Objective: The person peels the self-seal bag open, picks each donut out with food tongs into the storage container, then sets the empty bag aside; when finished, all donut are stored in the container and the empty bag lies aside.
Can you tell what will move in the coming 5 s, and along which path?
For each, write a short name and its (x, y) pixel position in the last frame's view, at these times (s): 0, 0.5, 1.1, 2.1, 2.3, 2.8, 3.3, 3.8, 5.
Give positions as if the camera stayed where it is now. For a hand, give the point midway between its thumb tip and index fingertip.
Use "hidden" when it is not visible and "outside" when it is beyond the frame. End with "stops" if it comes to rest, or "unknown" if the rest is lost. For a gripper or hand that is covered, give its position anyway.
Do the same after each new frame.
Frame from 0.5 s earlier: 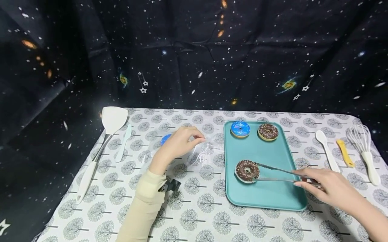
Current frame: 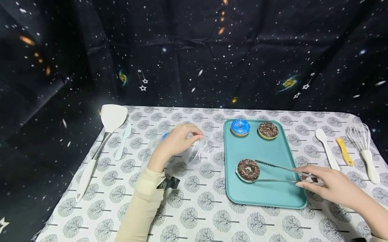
metal food tongs: (286, 174) (269, 162) (222, 148) (195, 142) (194, 142) (193, 143) (194, 141) (214, 148) (285, 163)
blue frosted donut: (166, 136) hidden hidden hidden hidden hidden hidden (185, 145) (248, 149)
right hand: (290, 175) (273, 162) (230, 148) (199, 144) (197, 143) (196, 146) (201, 146) (216, 153) (290, 169)

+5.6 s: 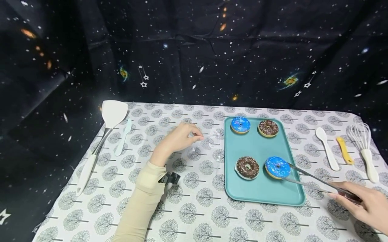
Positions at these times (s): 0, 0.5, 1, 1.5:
metal food tongs: (320, 185) (319, 182) (324, 149) (312, 144)
right hand: (323, 189) (324, 183) (328, 156) (314, 149)

